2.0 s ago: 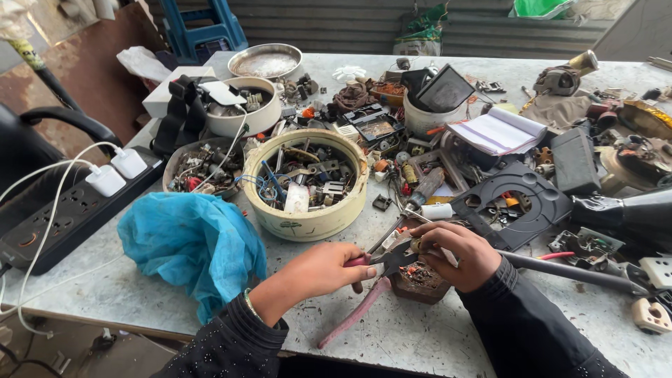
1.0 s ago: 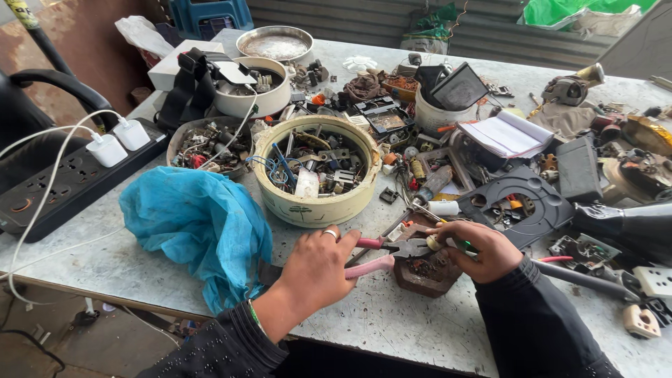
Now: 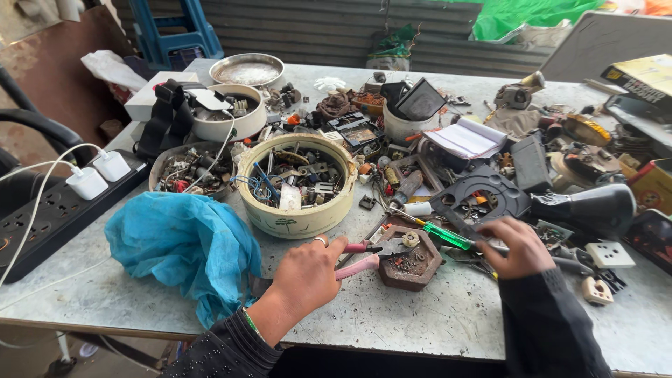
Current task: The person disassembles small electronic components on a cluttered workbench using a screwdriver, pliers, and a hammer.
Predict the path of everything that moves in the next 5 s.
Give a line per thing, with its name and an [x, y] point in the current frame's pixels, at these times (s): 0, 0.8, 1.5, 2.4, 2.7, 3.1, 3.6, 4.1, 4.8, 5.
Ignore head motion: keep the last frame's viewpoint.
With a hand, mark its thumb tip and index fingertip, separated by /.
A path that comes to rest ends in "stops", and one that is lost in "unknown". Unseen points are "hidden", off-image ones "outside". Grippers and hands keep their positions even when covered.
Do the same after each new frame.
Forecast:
pink-handled pliers: [362, 256] [361, 258] [364, 262] [361, 261] [367, 252] [375, 253] [385, 255] [395, 257] [395, 254] [382, 257]
black-handled claw hammer: [512, 248] [515, 254] [492, 271] [468, 270] [483, 288] [466, 278] [487, 285] [523, 265] [462, 274] [496, 261]
small cream-colored electrical component: [411, 240] [408, 246] [408, 250] [406, 248] [411, 250] [418, 251] [420, 258] [422, 258] [428, 255] [420, 263]
left hand: [334, 272]/[342, 240] [334, 268]/[333, 254] [337, 265]/[334, 254] [331, 266]/[331, 252] [354, 259]/[344, 245] [375, 250]/[381, 230] [377, 257]/[375, 242] [395, 267]/[365, 241] [396, 270]/[362, 248] [386, 267]/[355, 246]
right hand: [478, 244]/[478, 230] [528, 273]/[520, 246] [494, 298]/[484, 257] [478, 300]/[471, 251] [490, 316]/[489, 270] [499, 308]/[507, 258] [485, 302]/[490, 253] [515, 295]/[525, 258] [473, 302]/[476, 263] [488, 295]/[492, 251]

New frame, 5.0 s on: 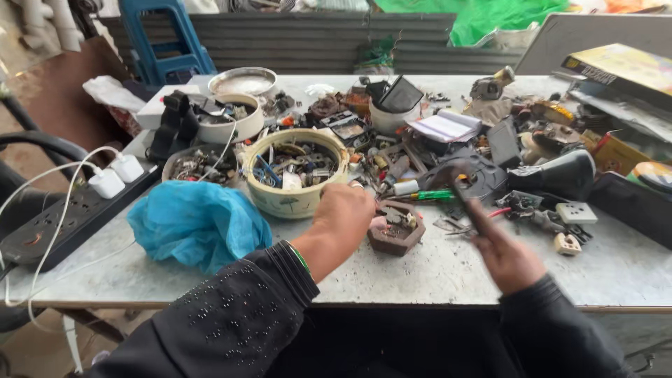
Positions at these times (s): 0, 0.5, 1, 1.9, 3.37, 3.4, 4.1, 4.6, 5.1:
pink-handled pliers: [377, 217] [358, 225] [368, 222] [378, 233] [370, 224] [370, 224] [368, 211] [358, 202] [357, 211]
black-handled claw hammer: [478, 214] [452, 215] hidden hidden [479, 232] stops
small cream-colored electrical component: [411, 219] [407, 212] [421, 188] [431, 185] [415, 194] [418, 199] [413, 197] [426, 182] [407, 199]
left hand: [381, 226]/[352, 210] [332, 251]/[335, 214] [353, 254]/[342, 220] [364, 257]/[372, 244] [356, 252]/[354, 212] [352, 246]/[354, 211] [364, 224]/[352, 202] [352, 219]/[358, 207] [352, 222]/[353, 216]
right hand: [473, 244]/[473, 204] [441, 225]/[436, 203] [422, 199]/[422, 183] [428, 196]/[437, 174] [417, 201]/[426, 171] [419, 200]/[427, 171] [414, 205]/[410, 191] [428, 192]/[429, 173] [409, 204]/[402, 189]

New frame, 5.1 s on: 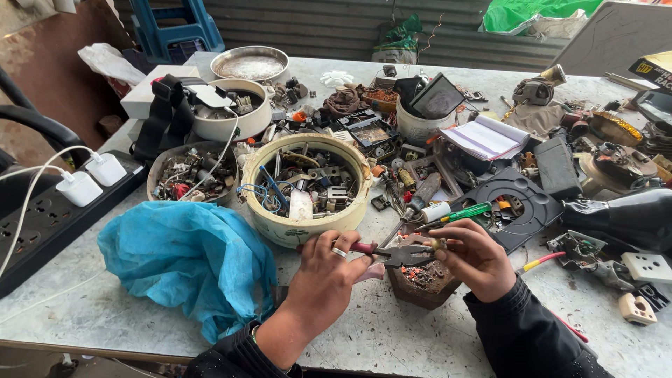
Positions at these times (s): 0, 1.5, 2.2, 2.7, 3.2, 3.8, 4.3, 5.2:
pink-handled pliers: [376, 259] [357, 261] [418, 222] [400, 220] [392, 226] [402, 230] [403, 227] [396, 231]
black-handled claw hammer: [520, 287] [520, 287] [520, 287] [520, 287] [495, 261] [559, 275] outside [573, 274]
small cream-colored electrical component: [438, 247] hidden hidden [430, 264] [419, 270] [423, 273] stops
left hand: [368, 274]/[370, 265] [381, 271]/[375, 241] [417, 181]/[399, 157] [392, 180]/[397, 166] [390, 180]/[394, 172] [403, 173]/[404, 170] [407, 170]/[407, 167] [392, 174]/[392, 171]
right hand: [440, 253]/[433, 233] [398, 294]/[396, 239] [415, 266]/[422, 217] [429, 281]/[425, 252] [481, 273]/[492, 245] [560, 319]/[565, 287] [498, 285]/[508, 252] [490, 294]/[500, 257]

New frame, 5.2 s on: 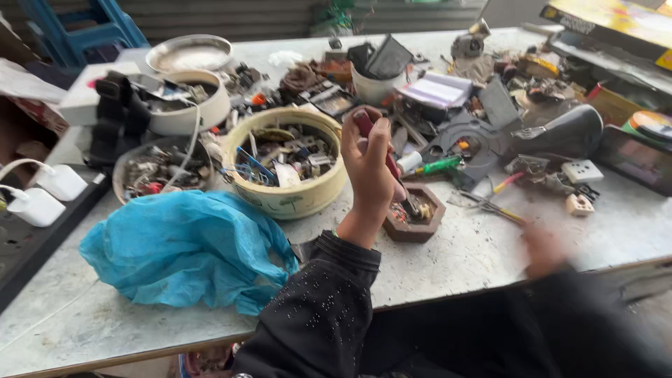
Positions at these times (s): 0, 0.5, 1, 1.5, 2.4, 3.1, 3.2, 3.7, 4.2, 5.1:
pink-handled pliers: [394, 176] [383, 182] [379, 172] [375, 159] [370, 161] [371, 162] [372, 162] [378, 163] [377, 160] [368, 164]
black-handled claw hammer: [541, 187] [504, 215] [492, 177] [463, 186] [494, 201] stops
small cream-colored electrical component: [424, 211] [428, 215] [427, 210] [423, 186] [412, 189] [411, 191] [412, 191] [415, 193] [415, 189] [419, 193]
left hand: [381, 124]/[380, 122] [362, 126]/[364, 121] [350, 130]/[353, 128] [342, 127]/[347, 113] [320, 122]/[328, 118] [321, 123]/[328, 119] [322, 124]/[328, 121] [339, 129]/[341, 120] [339, 126]/[344, 117] [320, 127]/[324, 127]
right hand: [478, 222]/[480, 188] [475, 228]/[475, 191] [492, 217]/[485, 179] [435, 193]/[423, 178] [409, 199]/[417, 183] [414, 197]/[417, 188] [414, 198]/[418, 188] [414, 199]/[418, 187] [425, 202]/[409, 184] [427, 204]/[418, 189]

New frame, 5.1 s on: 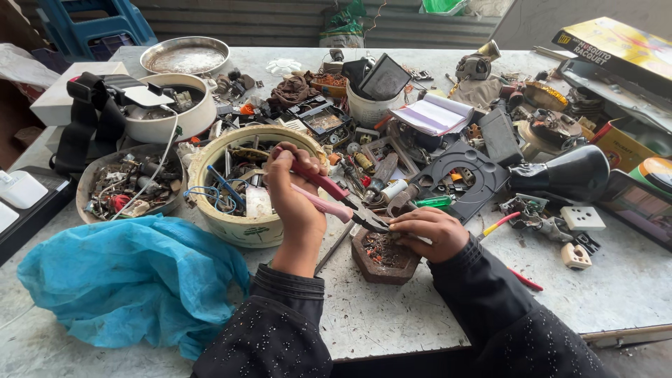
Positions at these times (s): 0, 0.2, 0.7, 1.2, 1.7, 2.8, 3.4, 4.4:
pink-handled pliers: [335, 200] [336, 199] [336, 196] [350, 193] [352, 194] [362, 209] [349, 197] [322, 184]
black-handled claw hammer: [472, 247] [472, 247] [472, 247] [472, 247] [472, 247] [449, 233] [479, 252] [479, 252]
small cream-colored electrical component: [394, 230] [396, 231] [390, 231] [385, 229] [379, 231] [384, 228] [383, 218] [395, 203]
left hand: [285, 155]/[290, 156] [295, 155]/[301, 152] [295, 147]/[304, 142] [312, 142]/[294, 110] [327, 161]/[307, 115] [357, 186]/[356, 157] [311, 168]/[317, 142] [239, 158]/[254, 129]
right hand: [401, 242]/[393, 226] [402, 241]/[392, 220] [397, 241]/[394, 223] [397, 239]/[394, 221] [395, 240]/[390, 222] [413, 228]/[416, 206] [392, 232]/[399, 208] [408, 216]/[406, 196]

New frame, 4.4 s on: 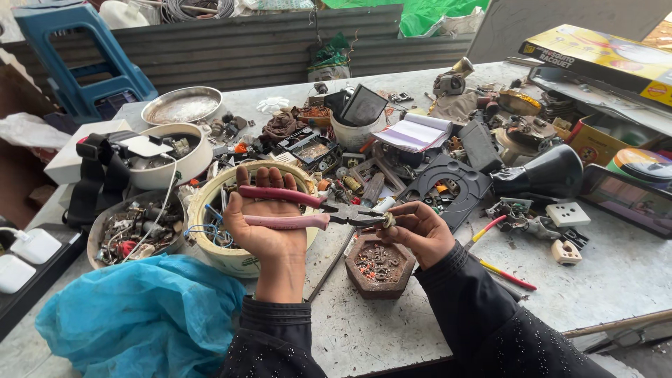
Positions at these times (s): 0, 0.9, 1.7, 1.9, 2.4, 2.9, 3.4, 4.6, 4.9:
pink-handled pliers: [308, 210] [323, 224] [323, 227] [325, 230] [323, 224] [326, 228] [330, 217] [340, 207] [343, 208]
black-handled claw hammer: [467, 261] [435, 246] [520, 249] [470, 276] [511, 241] [463, 253] [457, 256] [477, 256] [477, 256]
small cream-colored electrical component: [387, 220] [385, 247] [388, 248] [388, 252] [383, 244] [389, 248] [390, 248] [403, 234] [400, 234]
left hand: [230, 195]/[242, 168] [277, 193]/[281, 178] [281, 191]/[282, 177] [286, 196]/[285, 178] [292, 190]/[292, 175] [284, 188]/[284, 186] [295, 175]/[291, 154] [289, 183]/[294, 155] [294, 185]/[295, 159]
right hand: [395, 231]/[392, 213] [452, 267]/[451, 242] [493, 311]/[506, 252] [476, 304]/[474, 257] [496, 307]/[495, 256] [469, 283]/[462, 238] [403, 263]/[394, 236] [401, 246]/[403, 225] [398, 246]/[402, 227]

